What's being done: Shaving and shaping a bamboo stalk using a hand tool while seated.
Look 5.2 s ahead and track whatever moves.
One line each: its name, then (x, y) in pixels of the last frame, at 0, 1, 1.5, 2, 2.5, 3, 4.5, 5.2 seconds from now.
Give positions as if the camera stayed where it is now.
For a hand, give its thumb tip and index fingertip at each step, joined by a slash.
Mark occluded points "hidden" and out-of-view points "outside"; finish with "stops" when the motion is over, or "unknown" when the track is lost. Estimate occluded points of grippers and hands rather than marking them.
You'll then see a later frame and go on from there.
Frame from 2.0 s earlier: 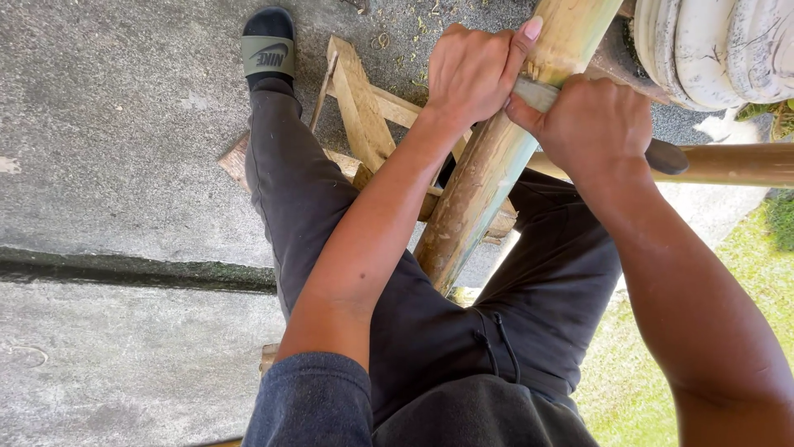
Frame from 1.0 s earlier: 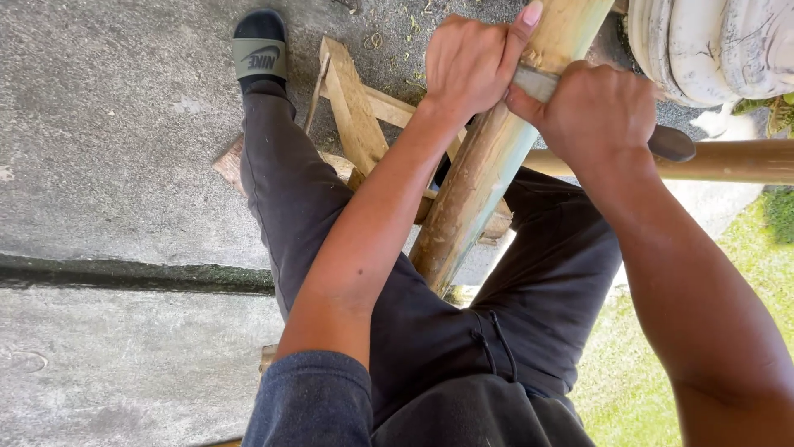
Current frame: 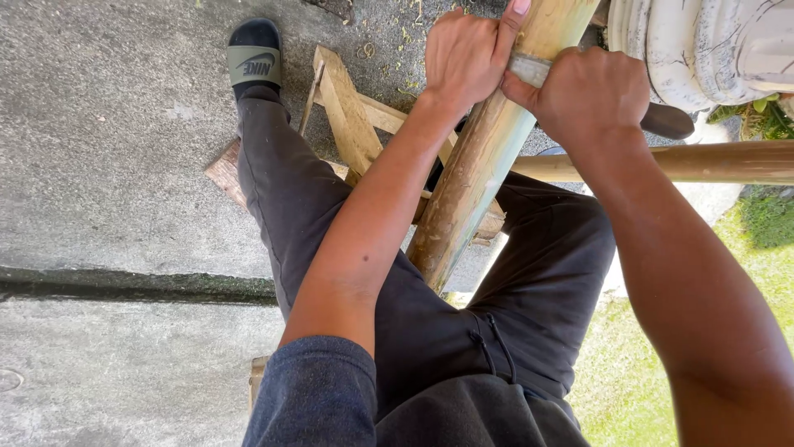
long knife with dark handle: (550, 77) (485, 226) (501, 196) (508, 192) (514, 188) (523, 157) (495, 196) (503, 198)
left hand: (522, 5)/(489, 55) (468, 180)/(454, 159) (480, 148)/(462, 154) (490, 141)/(469, 147) (497, 137)/(473, 143) (508, 108)/(480, 121) (492, 148)/(463, 106) (495, 147)/(459, 103)
right hand: (501, 87)/(574, 99) (452, 230)/(506, 233) (462, 201)/(520, 203) (469, 199)/(527, 199) (474, 194)/(533, 194) (484, 165)/(543, 168) (464, 202)/(514, 197) (469, 196)/(522, 197)

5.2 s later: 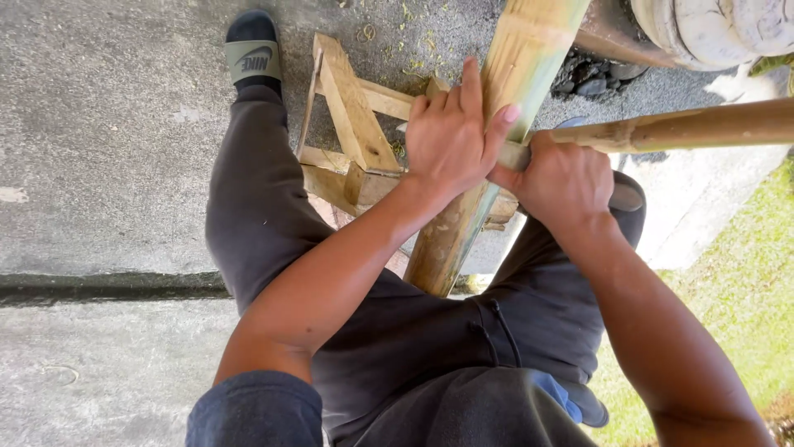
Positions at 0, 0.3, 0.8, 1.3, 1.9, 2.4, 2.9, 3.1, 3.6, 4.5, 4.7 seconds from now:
long knife with dark handle: (524, 159) (546, 91) (488, 195) (482, 202) (480, 190) (484, 192) (489, 184) (492, 177) (493, 164) (501, 139) (502, 138)
left hand: (512, 101)/(469, 53) (534, 28)/(502, 28) (464, 147)/(442, 110) (459, 150)/(445, 139) (460, 137)/(442, 145) (470, 137)/(449, 141) (467, 126)/(449, 139) (468, 119)/(452, 139) (470, 106)/(450, 131) (482, 77)/(454, 116) (485, 76)/(453, 118)
right hand: (486, 160)/(547, 157) (501, 104)/(569, 105) (448, 198)/(507, 194) (447, 209)/(507, 214) (442, 191)/(506, 193) (448, 196)/(507, 206) (450, 189)/(512, 198) (452, 186)/(518, 197) (452, 171)/(520, 180) (458, 148)/(528, 152) (460, 147)/(531, 150)

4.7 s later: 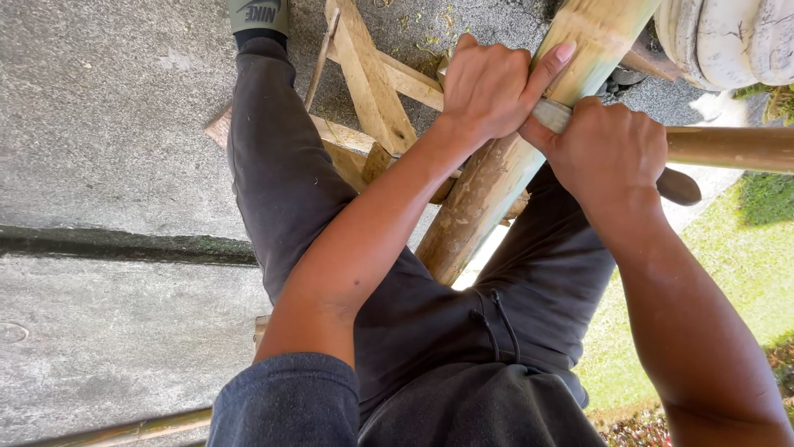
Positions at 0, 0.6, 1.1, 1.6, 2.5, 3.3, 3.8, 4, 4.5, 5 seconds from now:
long knife with dark handle: (564, 123) (575, 95) (584, 91) (522, 194) (548, 168) (545, 158) (547, 153) (551, 147) stops
left hand: (568, 53)/(512, 97) (581, 18)/(514, 78) (583, 14)/(526, 50) (514, 131)/(484, 142) (541, 104)/(504, 125) (539, 85)/(509, 118) (547, 74)/(511, 108) (550, 73)/(511, 109) (554, 66)/(513, 103) (552, 67)/(511, 101)
right hand: (518, 127)/(588, 139) (526, 105)/(601, 117) (530, 95)/(608, 102) (484, 191)/(552, 170) (507, 168)/(569, 165) (508, 157)/(569, 149) (511, 154)/(570, 142) (511, 149)/(575, 142) stops

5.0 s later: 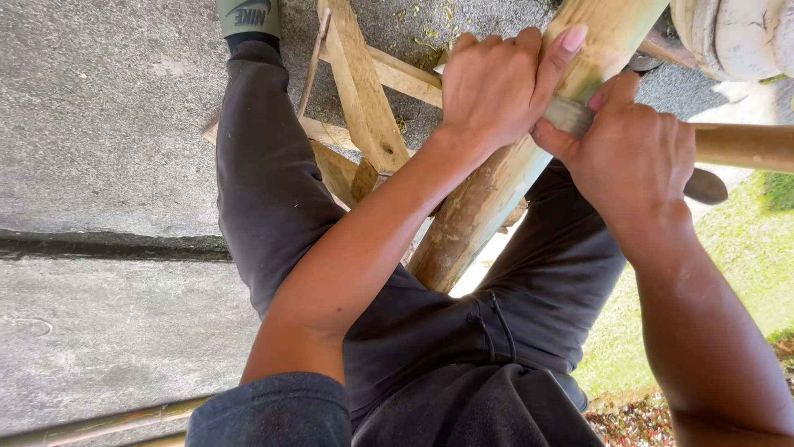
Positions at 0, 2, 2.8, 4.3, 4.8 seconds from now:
long knife with dark handle: (581, 122) (571, 134) (530, 169) (539, 156) (538, 155)
left hand: (582, 25)/(532, 68) outside (537, 116)/(518, 69) (544, 92)/(511, 96) (537, 97)/(508, 96)
right hand: (534, 127)/(608, 113) (586, 182)/(604, 184) (491, 180)/(577, 143) (502, 161)/(569, 168) (504, 163)/(572, 159)

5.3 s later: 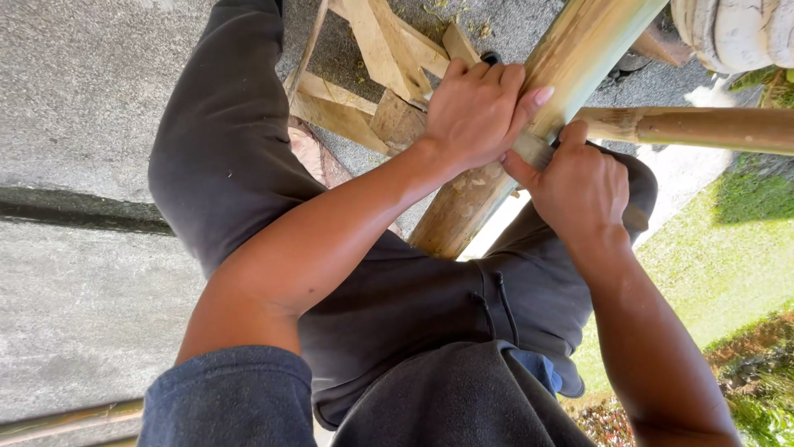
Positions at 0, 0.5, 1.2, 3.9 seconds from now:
long knife with dark handle: (535, 151) (533, 155) (546, 138) (545, 107)
left hand: (546, 94)/(510, 91) (545, 96)/(511, 95) (557, 72)/(520, 83) outside
right hand: (501, 160)/(568, 150) (502, 159)/(574, 153) (511, 145)/(578, 157) (552, 143)/(611, 94)

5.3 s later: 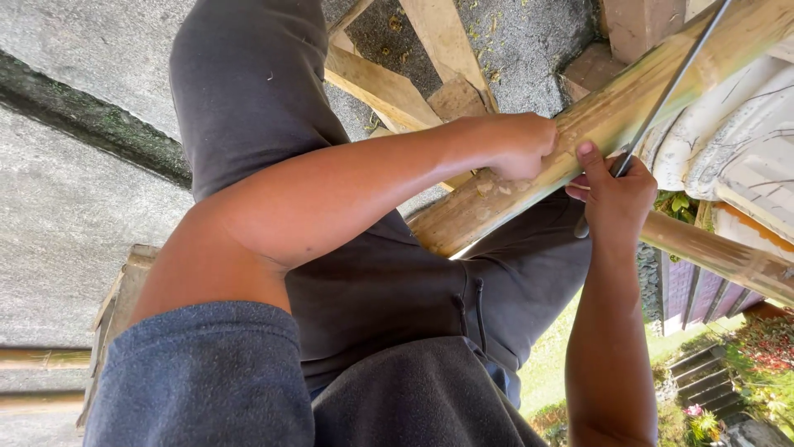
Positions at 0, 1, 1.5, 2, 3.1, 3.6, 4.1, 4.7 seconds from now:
long knife with dark handle: (655, 109) (574, 152) (555, 160) (553, 159) (575, 142) (588, 133) (600, 120) (605, 112)
thick, partly shaved bamboo stalk: (593, 134) (599, 115) stops
left hand: (527, 165)/(529, 161) (620, 98)/(610, 82) (584, 100)/(569, 87) (581, 93)/(562, 98) (601, 73)/(589, 69) (614, 63)/(577, 84) (642, 44)/(619, 43) (639, 39)/(613, 46)
right hand: (588, 142)/(591, 166) (549, 165)/(590, 189) (533, 163)/(578, 197) (532, 162)/(572, 197) (549, 145)/(594, 185) (559, 139)/(606, 174) (574, 127)/(618, 168) (581, 117)/(626, 159)

